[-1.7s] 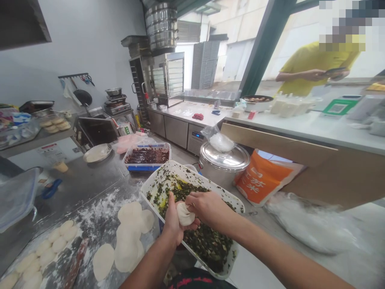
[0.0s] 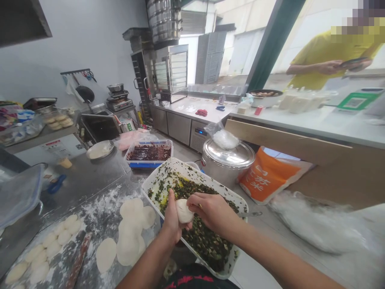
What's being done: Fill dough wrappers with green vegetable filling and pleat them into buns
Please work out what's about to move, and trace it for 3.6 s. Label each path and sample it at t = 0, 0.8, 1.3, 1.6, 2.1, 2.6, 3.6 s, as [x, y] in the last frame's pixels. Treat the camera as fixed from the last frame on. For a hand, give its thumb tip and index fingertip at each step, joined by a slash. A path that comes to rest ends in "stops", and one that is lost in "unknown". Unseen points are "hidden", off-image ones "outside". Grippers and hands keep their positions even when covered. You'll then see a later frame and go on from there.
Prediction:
pleated white bun: [184, 211] [186, 213] [184, 219] [183, 221] [178, 223] [175, 232] [151, 249]
left hand: [173, 192]/[191, 207] [175, 193]/[193, 205] [174, 197]/[192, 214] [171, 200]/[191, 219] [163, 206]/[183, 218] [156, 214]/[177, 231] [124, 239]/[147, 251]
right hand: [194, 205]/[192, 209] [195, 206]/[193, 210] [193, 215]/[194, 220] [191, 218]/[190, 222] [182, 221]/[186, 226] [175, 232]/[176, 235] [140, 256]/[141, 262]

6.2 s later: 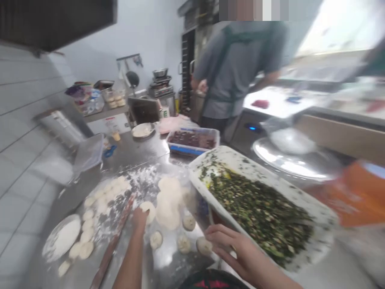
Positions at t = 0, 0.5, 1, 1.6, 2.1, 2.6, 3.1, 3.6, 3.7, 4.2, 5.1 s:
round dough wrapper: [147, 212] [151, 204] [156, 193] [186, 185] [226, 187] [254, 192] [237, 189] [231, 189] [231, 189] [250, 191] [245, 190]
flat metal filling spatula: [299, 222] [320, 216] [288, 195] [251, 205] [288, 199] [263, 195] [276, 216] [279, 220] [284, 214] [266, 195] [269, 193]
right hand: [218, 246]/[207, 242] [349, 237]/[332, 233] [316, 206]/[304, 205] [257, 207]/[255, 211] [287, 196]/[288, 205] [297, 221]/[265, 197] [299, 221]/[278, 217] [283, 220]/[275, 223] [290, 214]/[278, 216] [290, 216]/[267, 197] [300, 215]/[277, 198]

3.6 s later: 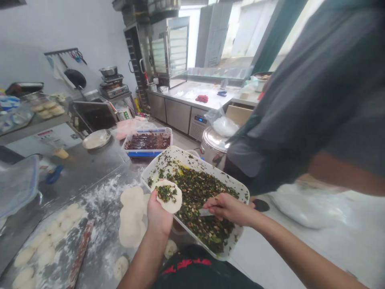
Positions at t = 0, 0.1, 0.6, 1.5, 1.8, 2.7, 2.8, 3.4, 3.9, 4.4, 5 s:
round dough wrapper: [168, 196] [168, 195] [183, 193] [179, 193] [181, 194] [182, 196] [185, 196] [198, 207] [199, 210] [198, 211] [197, 205]
flat metal filling spatula: [206, 212] [209, 205] [195, 193] [196, 190] [197, 189] [199, 199] [194, 205] hidden hidden hidden hidden
left hand: [161, 188]/[164, 179] [162, 188]/[165, 180] [174, 185]/[178, 178] [169, 186]/[173, 179] [171, 186]/[174, 180] [174, 185]/[179, 180] [175, 185]/[180, 180] [192, 194]/[197, 189] [199, 203]/[197, 193] [197, 208]/[201, 197] [198, 202]/[202, 190]
right hand: [210, 210]/[206, 214] [213, 204]/[208, 207] [212, 206]/[196, 194] [217, 204]/[203, 192] [220, 203]/[204, 192] [216, 208]/[202, 204] [216, 208]/[208, 210] [214, 194]/[208, 195] [201, 196]/[198, 189] [198, 199]/[193, 193] [199, 193]/[194, 191]

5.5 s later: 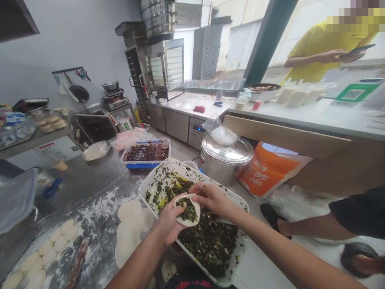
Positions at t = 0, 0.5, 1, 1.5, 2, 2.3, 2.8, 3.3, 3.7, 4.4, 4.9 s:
round dough wrapper: [187, 210] [190, 220] [186, 211] [190, 211] [191, 212] [193, 215] [189, 205] [195, 209] [193, 204] [191, 213] [190, 209]
left hand: [187, 207]/[187, 194] [189, 222]/[197, 210] [187, 208]/[193, 197] [191, 221]/[196, 203] [195, 214]/[196, 204] [195, 218]/[199, 208] [188, 201]/[189, 192] [192, 208]/[199, 204] [192, 200]/[191, 189] [193, 211]/[198, 202] [190, 201]/[195, 197]
right hand: [193, 196]/[193, 198] [193, 207]/[191, 207] [193, 199]/[192, 199] [197, 203]/[197, 205] [197, 204]/[198, 207] [197, 209]/[191, 204] [196, 197]/[195, 198] [200, 204]/[196, 201] [199, 195]/[199, 199] [194, 204]/[193, 204] [195, 199]/[197, 202]

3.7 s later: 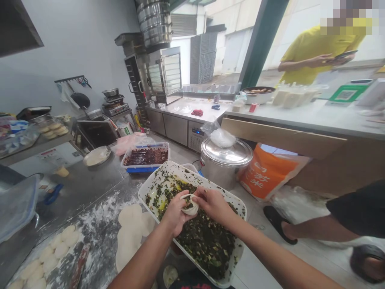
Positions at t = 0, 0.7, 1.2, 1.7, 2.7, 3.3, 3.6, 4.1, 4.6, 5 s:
round dough wrapper: [190, 206] [189, 214] [187, 210] [190, 212] [182, 209] [185, 211] [182, 208] [181, 211] stops
left hand: [189, 201]/[189, 191] [190, 212]/[195, 203] [187, 202]/[193, 198] [190, 202]/[194, 201] [171, 190]/[188, 201] [172, 192]/[188, 202] [170, 193]/[187, 199] [168, 194]/[186, 203] [167, 194]/[187, 203] [165, 196]/[182, 202]
right hand: [196, 196]/[196, 200] [191, 205]/[190, 205] [192, 201]/[194, 204] [193, 202]/[195, 206] [192, 208]/[182, 208] [189, 203]/[191, 206] [187, 200]/[190, 205] [186, 202]/[189, 207] [187, 205]/[183, 203] [182, 205]/[186, 209]

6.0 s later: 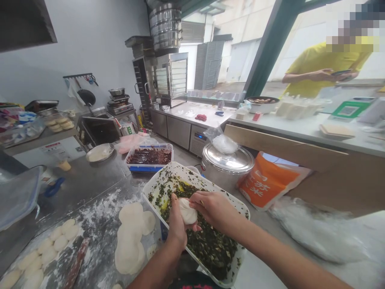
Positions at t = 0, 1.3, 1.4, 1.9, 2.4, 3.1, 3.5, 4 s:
round dough wrapper: [188, 211] [185, 212] [186, 211] [185, 216] [188, 220] [189, 224] [188, 223] [186, 220]
left hand: [174, 196]/[191, 203] [173, 195]/[192, 205] [172, 195]/[189, 200] [173, 193]/[191, 203] [176, 197]/[192, 211] [176, 198]/[197, 215] [177, 199]/[195, 221] [174, 195]/[194, 208]
right hand: [194, 202]/[194, 208] [193, 206]/[191, 209] [193, 205]/[193, 209] [197, 210]/[194, 214] [194, 211]/[192, 216] [197, 217]/[197, 223] [194, 215]/[198, 220] [192, 213]/[192, 217]

